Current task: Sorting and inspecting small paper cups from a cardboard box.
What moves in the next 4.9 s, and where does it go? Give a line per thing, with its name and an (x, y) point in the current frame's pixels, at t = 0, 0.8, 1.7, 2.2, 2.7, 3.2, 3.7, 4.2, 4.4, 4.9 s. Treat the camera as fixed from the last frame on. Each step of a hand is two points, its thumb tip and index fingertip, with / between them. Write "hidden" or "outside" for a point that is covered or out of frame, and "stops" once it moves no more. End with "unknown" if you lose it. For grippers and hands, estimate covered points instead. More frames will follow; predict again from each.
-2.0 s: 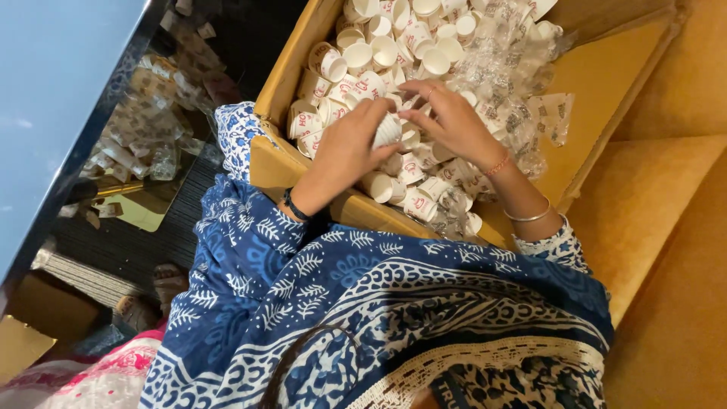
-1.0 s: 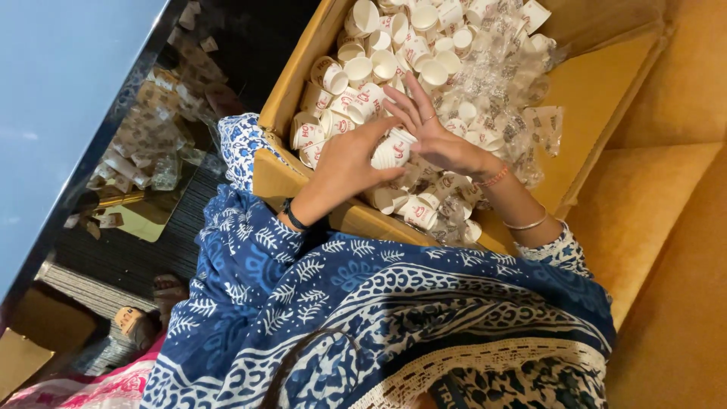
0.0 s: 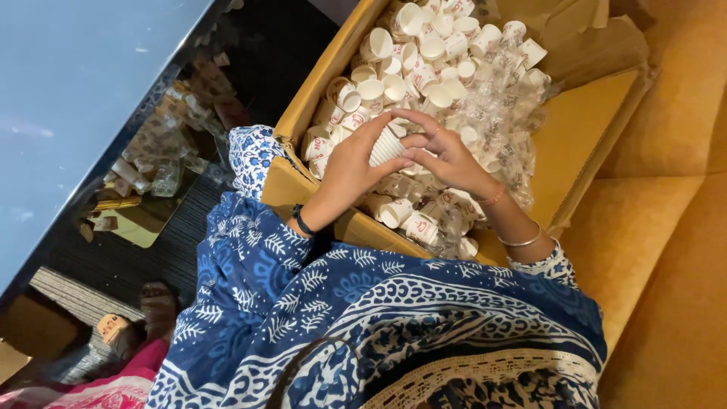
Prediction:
stack of white paper cups: (384, 147) (392, 155) (394, 152) (393, 152) (395, 152) (398, 152) (394, 141) (374, 138) (219, 137) (228, 143)
white paper cup with red print: hidden hidden (442, 93) (441, 102) (430, 141) hidden hidden hidden hidden hidden
left hand: (412, 163)/(393, 110) (410, 171)/(397, 130) (412, 171)/(401, 130) (411, 170)/(400, 129) (414, 171)/(402, 114) (413, 169)/(411, 114) (411, 153)/(395, 106) (387, 150)/(370, 103) (200, 123)/(205, 102) (210, 118)/(213, 93)
right hand: (417, 143)/(411, 105) (420, 166)/(396, 126) (461, 111)/(453, 99) (472, 95)/(476, 91) (440, 126)/(435, 119) (419, 143)/(406, 134) (414, 155)/(420, 138) (429, 143)/(399, 123) (419, 135)/(409, 112) (380, 201)/(383, 161)

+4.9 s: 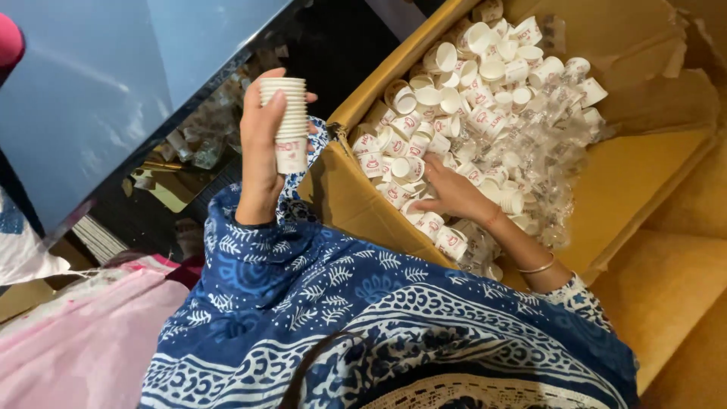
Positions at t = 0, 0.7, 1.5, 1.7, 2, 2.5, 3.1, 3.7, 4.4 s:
stack of white paper cups: (287, 123) (414, 150) (436, 159) (434, 152) (433, 155) (432, 157) (437, 176) (437, 149) (425, 148)
white paper cup with red print: hidden hidden hidden hidden (482, 150) (474, 169) (479, 175) hidden hidden
left hand: (278, 96)/(283, 74) (434, 170)/(429, 127) (451, 181)/(456, 132) (448, 169)/(451, 118) (448, 174)/(453, 126) (445, 179)/(453, 130) (444, 204)/(473, 146) (440, 179)/(455, 119) (436, 175)/(440, 116)
right hand: (413, 207)/(423, 168) (471, 159)/(460, 150) (468, 162)/(483, 136) (440, 204)/(451, 193) (494, 142)/(491, 141) (490, 154)/(465, 136) (477, 171)/(473, 150) (460, 156)/(456, 147) (487, 138)/(481, 131)

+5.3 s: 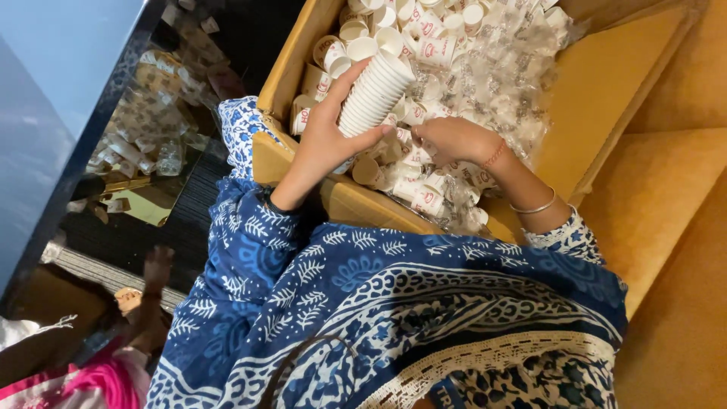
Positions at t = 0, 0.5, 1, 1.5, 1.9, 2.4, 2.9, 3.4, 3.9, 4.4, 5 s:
stack of white paper cups: (370, 102) (348, 94) (359, 95) (382, 117) (462, 81) (600, 8) (557, 11) (555, 2) outside (513, 29) (507, 35)
clear plastic sleeve: hidden hidden hidden hidden hidden hidden hidden hidden (425, 75) (394, 55) (394, 36)
left hand: (389, 131)/(370, 61) (374, 115)/(340, 55) (384, 119)/(356, 44) (386, 160)/(393, 87) (433, 101)/(420, 4) (453, 97)/(463, 86) (446, 84)/(449, 81) (427, 48)/(418, 21) (418, 56)/(423, 53) (413, 9)/outside outside
right hand: (437, 158)/(423, 142) (412, 114)/(411, 83) (390, 93)/(398, 68) (436, 81)/(425, 73) (512, 73)/(442, 40) (638, 25)/outside (605, 31)/outside (596, 16)/outside (605, 3)/outside (601, 22)/(521, 3) (585, 25)/(511, 12)

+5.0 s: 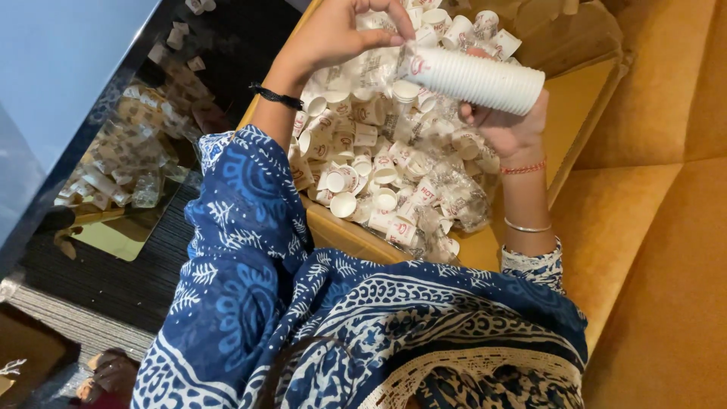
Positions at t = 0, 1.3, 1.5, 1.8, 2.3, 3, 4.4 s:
stack of white paper cups: (473, 80) (508, 55) (508, 55) (501, 57) (455, 89) (434, 105) (458, 127)
clear plastic sleeve: (375, 75) (404, 69) (403, 80) (410, 103) (403, 107) (414, 109) (428, 150)
left hand: (402, 46)/(407, 37) (386, 38)/(391, 28) (380, 80)/(384, 82) (385, 109)/(385, 103) (389, 87)/(392, 83) (390, 85)/(399, 73) (445, 153)/(449, 144)
right hand: (535, 75)/(475, 61) (548, 72)/(507, 59) (551, 74)/(511, 56) (545, 74)/(506, 55) (498, 86)/(460, 66) (462, 123)/(432, 87) (463, 113)/(446, 103)

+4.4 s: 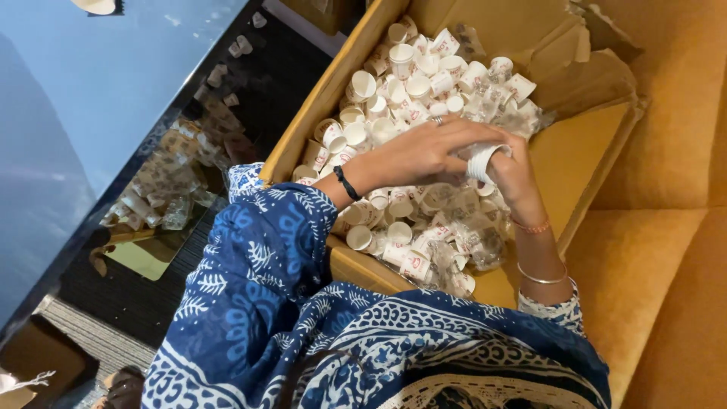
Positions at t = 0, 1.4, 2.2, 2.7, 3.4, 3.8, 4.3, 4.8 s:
stack of white paper cups: (477, 161) (428, 155) (483, 143) (471, 162) (405, 171) (433, 156) (423, 175) (417, 152)
clear plastic sleeve: (449, 182) (420, 169) (473, 155) (467, 179) (402, 171) (433, 156) (423, 175) (417, 152)
left hand: (464, 185)/(468, 177) (457, 93)/(447, 61) (397, 174)/(423, 97) (452, 183)/(480, 145) (453, 169)/(463, 150) (451, 99)/(447, 118) (457, 140)/(451, 150) (443, 99)/(440, 74)
right hand: (482, 149)/(466, 140) (461, 135)/(468, 134) (513, 129)/(520, 130) (515, 134)/(521, 132) (452, 176)/(438, 166) (467, 134)/(475, 133) (461, 133)/(475, 128) (435, 148)/(443, 137)

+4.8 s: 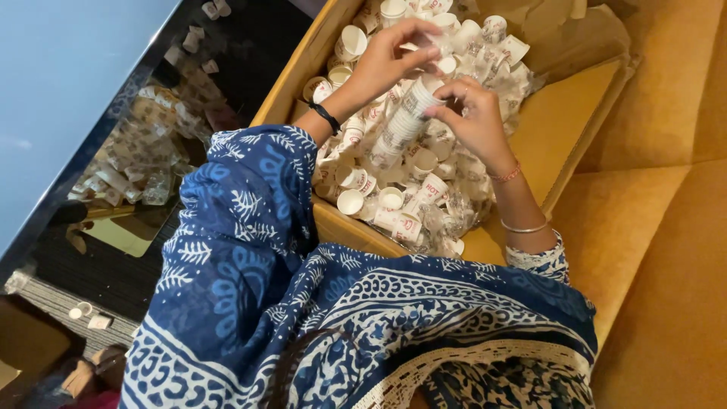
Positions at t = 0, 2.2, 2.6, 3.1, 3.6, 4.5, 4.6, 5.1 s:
white paper cup with red print: hidden (393, 147) (393, 147) (393, 147) (393, 147) (404, 161) (400, 158) (371, 164)
left hand: (436, 60)/(433, 31) outside/(692, 394) outside/(540, 404) (298, 361)/(325, 330) outside/(371, 399) (393, 191)/(395, 124) (391, 185)/(399, 131) (391, 180)/(385, 137)
right hand: (426, 115)/(435, 104) (408, 160)/(403, 136) (408, 158)/(404, 133) (407, 157)/(403, 132) (410, 154)/(409, 134) (417, 145)/(407, 141) (419, 145)/(407, 138) (401, 146)/(399, 139)

